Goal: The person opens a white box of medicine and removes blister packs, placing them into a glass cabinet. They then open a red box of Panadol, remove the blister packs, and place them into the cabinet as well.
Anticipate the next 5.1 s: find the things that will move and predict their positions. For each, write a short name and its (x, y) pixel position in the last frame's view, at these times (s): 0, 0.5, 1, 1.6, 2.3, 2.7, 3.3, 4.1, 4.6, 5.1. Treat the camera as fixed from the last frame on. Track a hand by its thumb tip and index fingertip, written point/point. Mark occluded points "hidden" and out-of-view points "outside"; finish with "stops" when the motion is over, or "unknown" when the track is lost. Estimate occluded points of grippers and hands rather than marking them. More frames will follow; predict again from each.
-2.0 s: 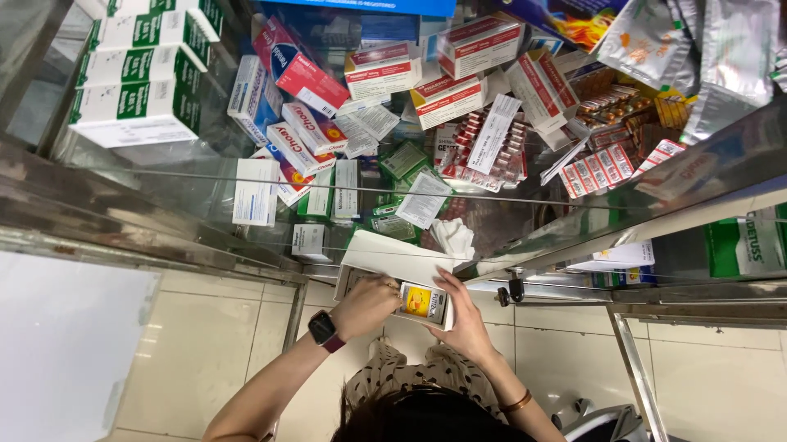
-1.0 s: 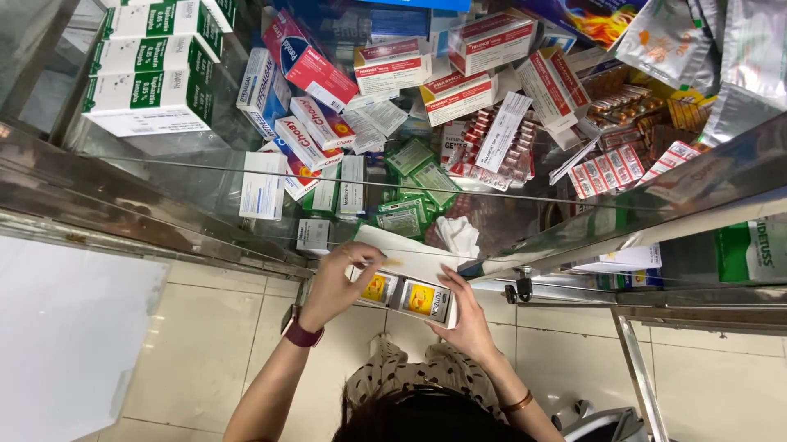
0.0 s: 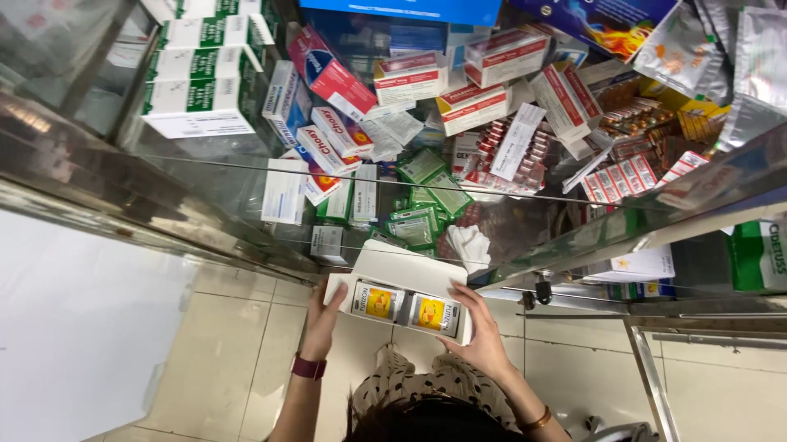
white and orange Futizon box: (403, 295) (391, 299) (392, 294) (391, 284) (396, 285) (401, 287) (396, 286) (401, 292) (405, 285) (407, 288)
white and yellow Futizon sachet: (378, 302) (366, 316) (368, 311) (367, 305) (369, 304) hidden hidden hidden hidden hidden
white and yellow Futizon sachet: (400, 125) (400, 125) (394, 109) (401, 187) (363, 278) (355, 306) (368, 307) (373, 311) (375, 302) (375, 303)
white and yellow Futizon sachet: (382, 142) (382, 142) (376, 120) (396, 146) (422, 180) (422, 180) (418, 179) (396, 291) (431, 296) (439, 297)
white and yellow Futizon sachet: hidden hidden hidden hidden hidden hidden hidden hidden (455, 100) (390, 237)
left hand: (347, 287)/(342, 270) (339, 325)/(351, 325) (344, 321)/(361, 322) (344, 318)/(361, 316) (347, 316)/(363, 313) (351, 320)/(367, 318) (347, 315)/(367, 316) (354, 320)/(364, 326) (356, 308)/(374, 310) (356, 309)/(369, 312)
right hand: (438, 340)/(450, 293) (430, 366)/(443, 277) (365, 153)/(374, 111) (427, 194)/(421, 184) (387, 269)/(380, 264) (367, 309)/(372, 294) (424, 190)/(441, 169) (383, 274)/(391, 277) (424, 128)/(455, 100) (396, 275)/(397, 243)

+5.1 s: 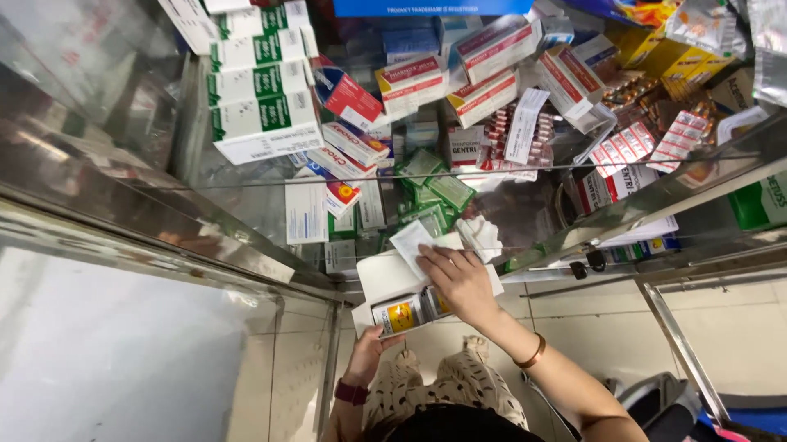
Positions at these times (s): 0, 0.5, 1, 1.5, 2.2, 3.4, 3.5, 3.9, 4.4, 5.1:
white and orange Futizon box: (424, 295) (438, 291) (422, 282) (438, 315) (457, 310) (448, 230) (453, 229) (450, 232) (456, 229) (595, 375)
white and yellow Futizon sachet: (461, 298) (469, 297) (451, 290) (464, 330) (477, 318) hidden hidden hidden hidden hidden
white and yellow Futizon sachet: (414, 246) (409, 313) (394, 308) (404, 328) (409, 314) hidden hidden hidden hidden hidden
left hand: (378, 325)/(390, 326) (390, 326)/(403, 326) (372, 320)/(391, 318) (375, 337)/(385, 335) (371, 325)/(366, 277) (379, 223)/(376, 211) (382, 228)/(378, 219) (377, 232)/(378, 231) (383, 234)/(377, 229) (409, 347)/(415, 302)
right hand: (427, 283)/(424, 251) (421, 312)/(432, 311) (500, 311)/(496, 323) (502, 316)/(485, 297) (513, 305)/(505, 287) (477, 224)/(472, 208) (477, 229)/(470, 214) (482, 229)/(467, 219) (470, 245)/(467, 221) (579, 396)/(550, 341)

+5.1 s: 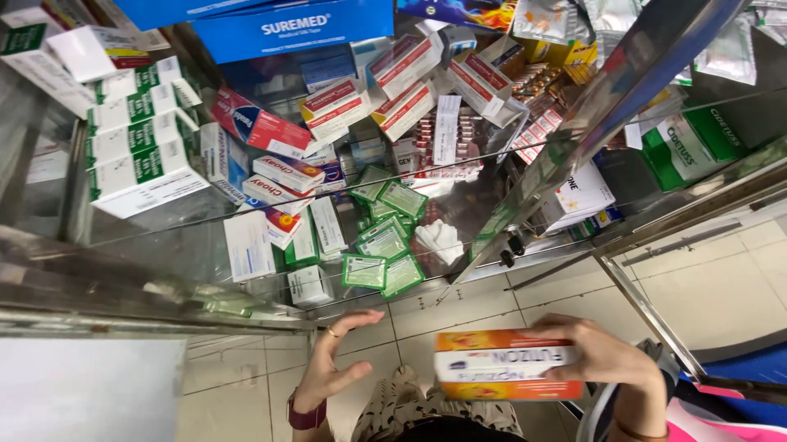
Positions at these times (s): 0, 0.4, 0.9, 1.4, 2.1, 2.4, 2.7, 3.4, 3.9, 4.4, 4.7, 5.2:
white and orange Futizon box: (507, 365) (529, 262) (500, 214) stops
red Panadol box: (259, 125) (259, 125) (259, 125) (252, 138) (275, 186) (370, 278) (403, 298) (396, 256) (405, 257) (410, 285) (406, 283) (415, 293)
left hand: (373, 369)/(375, 322) (376, 338)/(378, 304) (384, 335)/(380, 304) (286, 166)/(234, 166) (301, 213)/(226, 217) (391, 321)/(337, 316) (400, 338)/(351, 318) (376, 266)/(354, 257) (406, 302)/(367, 247) (397, 310)/(371, 281) (397, 306)/(367, 276) (405, 314)/(368, 261)
right hand: (552, 381)/(516, 332) (529, 282)/(548, 254) (520, 230)/(523, 229) (498, 268)/(519, 247) (481, 321)/(478, 307) (445, 321)/(443, 294) (428, 283)/(424, 260) (437, 238)/(430, 230) (455, 249)/(427, 224) (429, 324)/(427, 254) (455, 263)/(437, 235) (429, 316)/(448, 245)

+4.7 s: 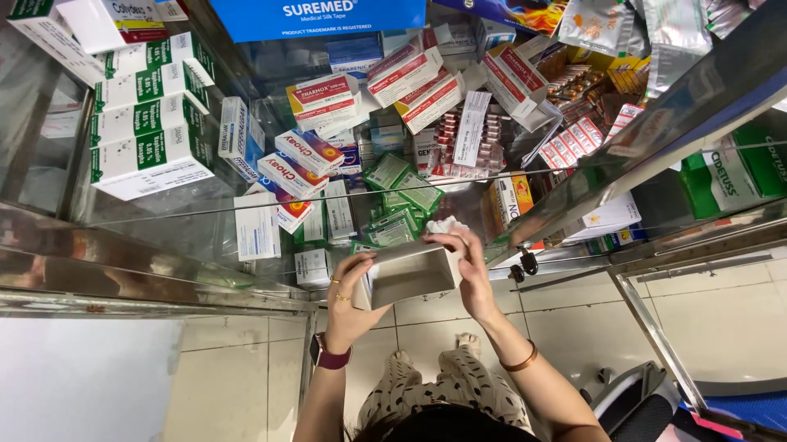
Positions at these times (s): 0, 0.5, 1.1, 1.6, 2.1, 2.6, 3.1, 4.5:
red Panadol box: (409, 275) (418, 287) (481, 310) (497, 305) (487, 301) (495, 298) (504, 301) (502, 302)
red blister pack of white caplets: hidden hidden hidden (423, 192) (453, 282) (476, 287) (482, 291) (481, 296)
bunch of red blister packs: (467, 142) (467, 142) (467, 142) (467, 142) (467, 142) (467, 142) (480, 143) (483, 147)
folded white paper leaflet: (471, 128) (471, 128) (471, 128) (471, 128) (471, 128) (471, 128) (471, 141) (367, 167)
left hand: (397, 294)/(370, 261) (404, 305)/(374, 245) (457, 179)/(447, 139) (412, 198)/(414, 182) (448, 278)/(448, 253) (449, 170)/(443, 145) (463, 116)/(461, 112) (523, 145)/(495, 85)
right hand: (463, 261)/(449, 228) (428, 310)/(459, 240) (478, 343)/(530, 298) (490, 337)/(543, 302) (494, 333)/(523, 299) (501, 335)/(537, 297) (504, 332)/(541, 294) (505, 333)/(537, 290)

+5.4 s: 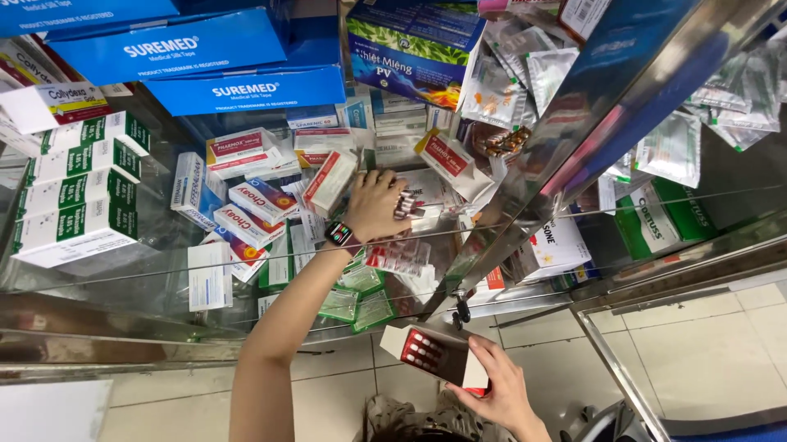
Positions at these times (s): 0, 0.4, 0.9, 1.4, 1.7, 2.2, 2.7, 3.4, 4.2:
red Panadol box: (439, 356) (416, 349) (420, 348) (421, 350) (420, 350) (409, 352) (422, 355) (424, 348) (419, 353)
red blister pack of white caplets: (423, 351) (396, 345) (398, 342) (398, 345) (399, 344) hidden hidden hidden hidden
red blister pack of white caplets: (396, 259) (396, 259) (388, 272) (378, 278) (348, 292) (378, 349) (407, 350) (408, 347) hidden
red blister pack of white caplets: hidden (385, 256) (385, 256) (385, 256) (385, 256) (385, 256) (385, 263) (371, 317) (405, 347)
bunch of red blister packs: (401, 206) (379, 216) (356, 238) stops
left hand: (409, 223)/(402, 183) (385, 215)/(375, 182) (376, 291)/(371, 263) (366, 294)/(362, 276) (323, 295)/(323, 290) (374, 335)/(369, 325) (385, 278)/(381, 263) (349, 281)/(349, 286) (376, 309)/(369, 314)
right hand: (451, 386)/(472, 338) (428, 378)/(446, 325) (430, 378)/(451, 324) (431, 383)/(454, 331) (433, 383)/(452, 338) (430, 385)/(434, 342) (442, 388)/(452, 342) (442, 382)/(454, 337) (434, 386)/(439, 341)

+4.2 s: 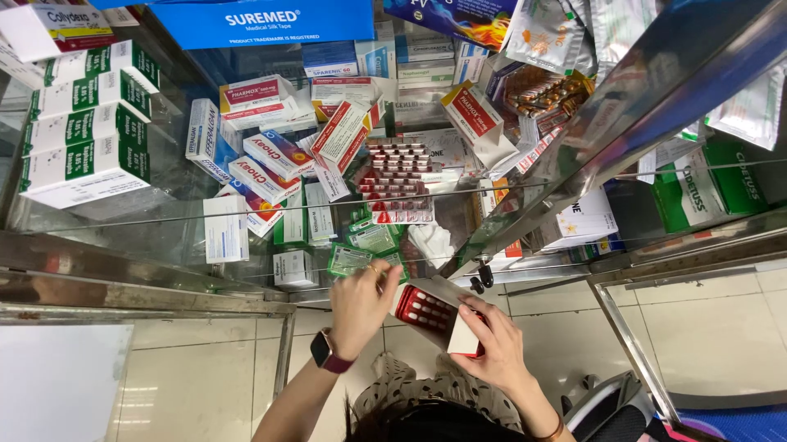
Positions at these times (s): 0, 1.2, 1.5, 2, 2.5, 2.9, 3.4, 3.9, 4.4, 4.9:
red blister pack of white caplets: hidden (387, 123) (392, 276) (426, 310) (428, 313) (431, 314) hidden hidden hidden hidden
red blister pack of white caplets: hidden hidden (402, 160) (402, 160) (408, 149) (393, 148) (407, 296) (432, 308) (435, 310) hidden
red blister pack of white caplets: hidden hidden hidden hidden hidden hidden (402, 167) (402, 167) (406, 171) (404, 282)
left hand: (397, 269)/(389, 274) (383, 131)/(378, 122) (388, 270)/(382, 265) (405, 252)/(394, 250) (416, 148)/(402, 128) (379, 144)/(375, 135) (402, 277)/(403, 268) (401, 179)/(393, 162) (395, 165)/(392, 154) (393, 256)/(398, 251)
right hand: (450, 349)/(461, 306) (456, 346)/(471, 301) (450, 340)/(475, 298) (451, 346)/(464, 301) (453, 349)/(468, 304) (449, 346)/(471, 303) (446, 338)/(473, 297) stops

